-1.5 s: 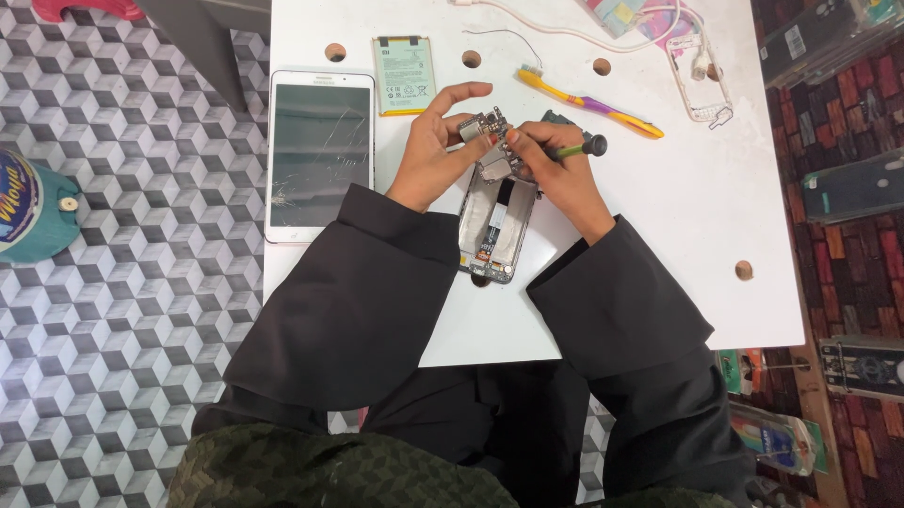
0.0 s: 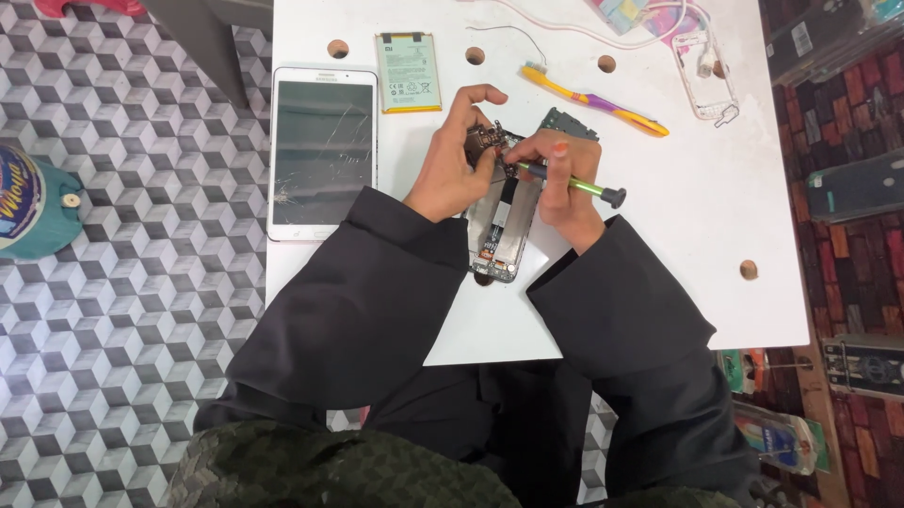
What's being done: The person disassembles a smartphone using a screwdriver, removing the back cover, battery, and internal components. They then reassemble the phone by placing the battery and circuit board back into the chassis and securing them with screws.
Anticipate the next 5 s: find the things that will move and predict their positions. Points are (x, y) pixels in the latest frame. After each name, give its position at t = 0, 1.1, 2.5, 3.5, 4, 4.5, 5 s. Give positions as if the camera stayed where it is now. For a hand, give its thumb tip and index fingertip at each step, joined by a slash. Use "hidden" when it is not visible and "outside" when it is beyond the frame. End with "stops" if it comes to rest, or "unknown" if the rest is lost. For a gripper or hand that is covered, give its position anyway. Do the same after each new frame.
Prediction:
left hand: (490, 151)/(498, 98) (495, 156)/(508, 113) (495, 158)/(509, 117) (495, 159)/(510, 117) (497, 157)/(510, 121) (495, 154)/(504, 120) (482, 137)/(479, 96)
right hand: (563, 144)/(515, 160) (565, 127)/(529, 148) (562, 126)/(527, 149) (563, 127)/(528, 147) (570, 126)/(533, 139) stops

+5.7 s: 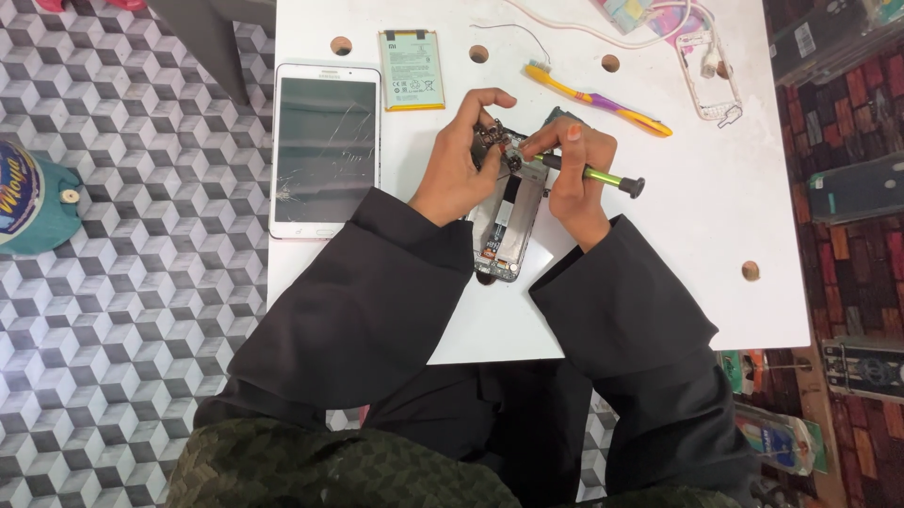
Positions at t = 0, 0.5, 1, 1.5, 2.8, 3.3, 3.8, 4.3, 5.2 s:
green and black screwdriver: (586, 172) (585, 171) (593, 163) (592, 162) (607, 163) (606, 160) (608, 158) (598, 158) (583, 151)
left hand: (495, 151)/(509, 102) (497, 154)/(513, 108) (500, 153)/(511, 136) (500, 154)/(510, 141) (502, 174)/(517, 150) (503, 177)/(512, 150) (501, 181)/(514, 148) (509, 184)/(510, 155) (474, 166)/(515, 73)
right hand: (576, 125)/(534, 154) (568, 126)/(531, 145) (590, 118)/(536, 148) (583, 118)/(535, 146) (609, 123)/(551, 158) (605, 119)/(548, 157) (607, 119)/(547, 160) (594, 116)/(538, 153) (520, 128)/(523, 132)

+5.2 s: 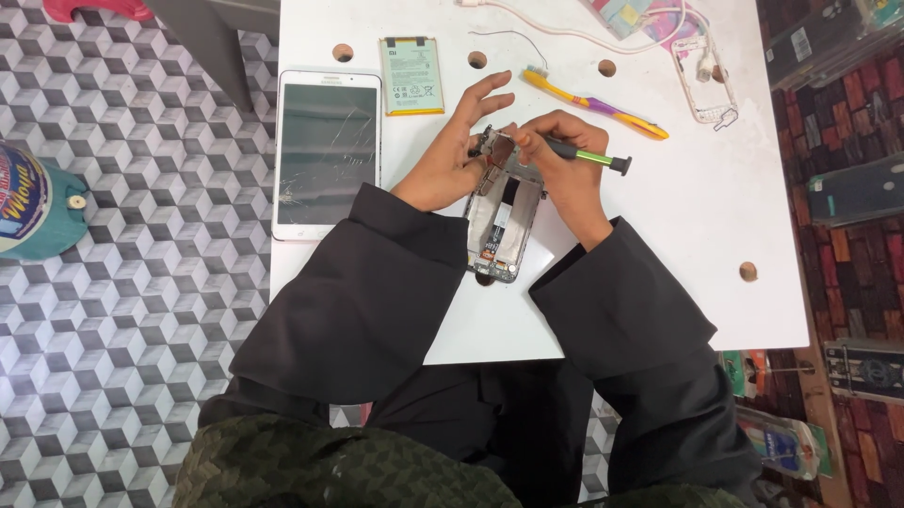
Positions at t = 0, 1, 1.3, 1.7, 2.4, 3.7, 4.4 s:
green and black screwdriver: (576, 154) (543, 194) (541, 192) (543, 192) (538, 193) (556, 176) (558, 178)
phone circuit board: (490, 151) (491, 151) (490, 152) (490, 151) (488, 155) (484, 159) (487, 169)
left hand: (470, 170)/(508, 79) (491, 151)/(503, 91) (491, 152)/(505, 92) (491, 153)/(506, 95) (489, 157)/(501, 91) (495, 150)/(498, 98) (502, 163)/(498, 102)
right hand: (515, 132)/(518, 136) (511, 169)/(524, 163) (510, 168)/(524, 162) (509, 168)/(524, 162) (508, 168)/(520, 162) (512, 149)/(537, 149) (502, 145)/(523, 145)

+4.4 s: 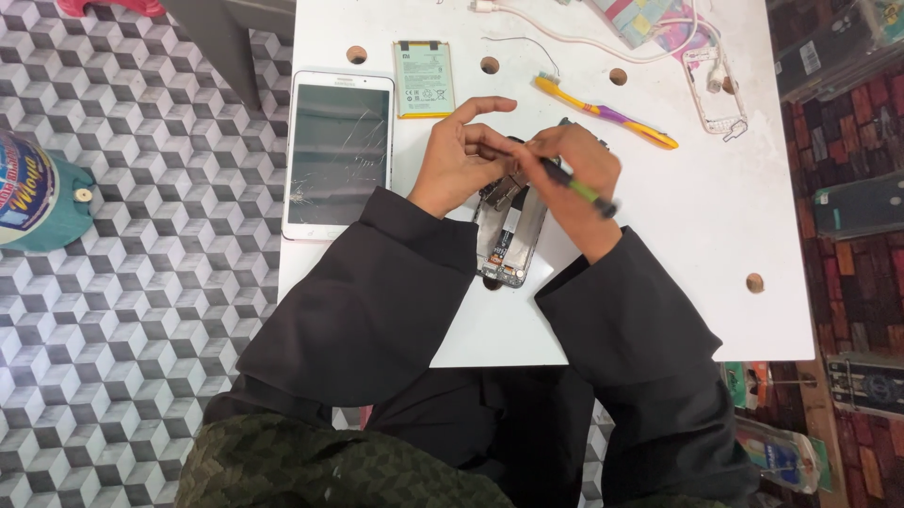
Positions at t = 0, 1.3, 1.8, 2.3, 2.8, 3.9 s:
green and black screwdriver: (572, 183) (585, 119) (604, 126) (585, 124) (571, 175) (554, 197)
phone circuit board: (501, 172) (427, 97) (423, 96) (425, 104) (425, 104) (439, 98)
left hand: (516, 166)/(514, 106) (425, 86)/(411, 69) (425, 92)/(424, 67) (530, 225)/(539, 162) (518, 208)/(519, 161) (434, 122)/(439, 63)
right hand: (517, 149)/(538, 149) (554, 121)/(553, 144) (563, 110)/(580, 131) (563, 137)/(583, 156) (559, 212)/(555, 197) (559, 222)/(557, 210)

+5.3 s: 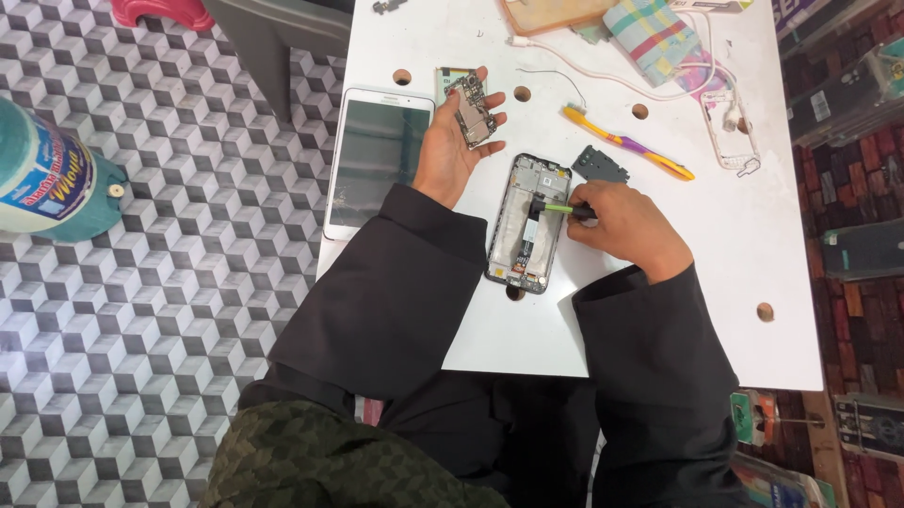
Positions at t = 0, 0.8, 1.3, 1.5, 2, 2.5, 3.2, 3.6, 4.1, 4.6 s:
green and black screwdriver: (568, 209) (592, 202) (586, 206) (580, 211) (595, 182) (575, 173) (590, 158) (592, 155) (588, 155) (581, 156)
phone circuit board: (472, 110) (509, 133) (529, 152) (532, 153) (540, 168) (542, 176) (544, 176) (545, 176) (541, 169) (537, 168)
left hand: (451, 94)/(486, 74) (511, 134)/(513, 102) (518, 158)/(521, 121) (520, 168)/(521, 117) (539, 182)/(541, 137) (547, 197)/(550, 137) (544, 197)/(550, 138) (543, 200)/(545, 133) (548, 200)/(554, 147) (541, 209)/(562, 143)
right hand: (573, 228)/(575, 212) (588, 227)/(584, 217) (587, 242)/(576, 220) (586, 244)/(585, 223) (580, 219)/(590, 194) (562, 196)/(587, 156) (560, 186)/(561, 159) (561, 182)/(565, 161) (562, 173)/(566, 162) (566, 171)/(562, 158)

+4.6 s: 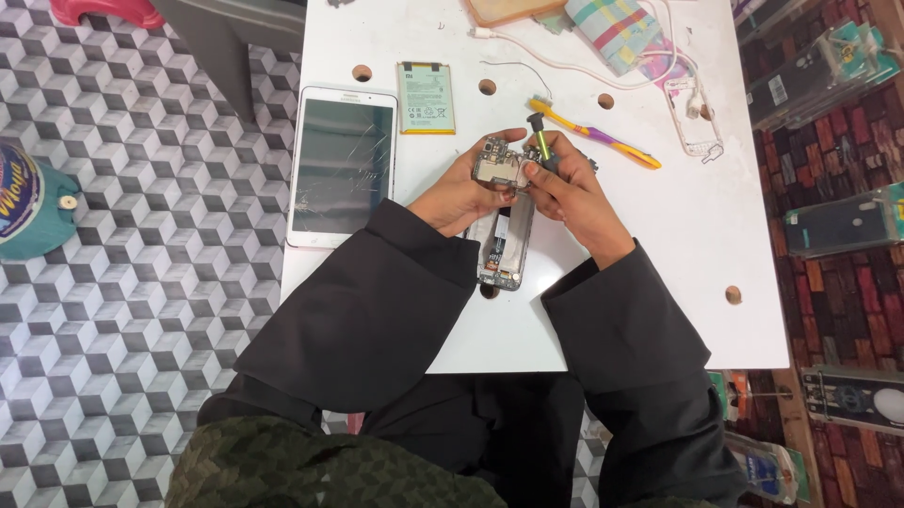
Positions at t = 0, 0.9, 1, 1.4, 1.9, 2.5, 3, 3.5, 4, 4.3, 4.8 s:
left hand: (508, 204)/(525, 137) (505, 200)/(519, 134) (506, 201)/(521, 135) (505, 183)/(517, 139) (503, 173)/(512, 141) (509, 178)/(515, 144) (513, 168)/(511, 134) (504, 173)/(508, 135) (505, 182)/(518, 146) stops
right hand: (530, 165)/(526, 152) (516, 197)/(516, 154) (517, 195)/(521, 152) (514, 183)/(525, 146) (514, 184)/(525, 139) (518, 192)/(525, 136) (513, 185)/(526, 125) (521, 182)/(533, 133) (514, 189)/(526, 136) stops

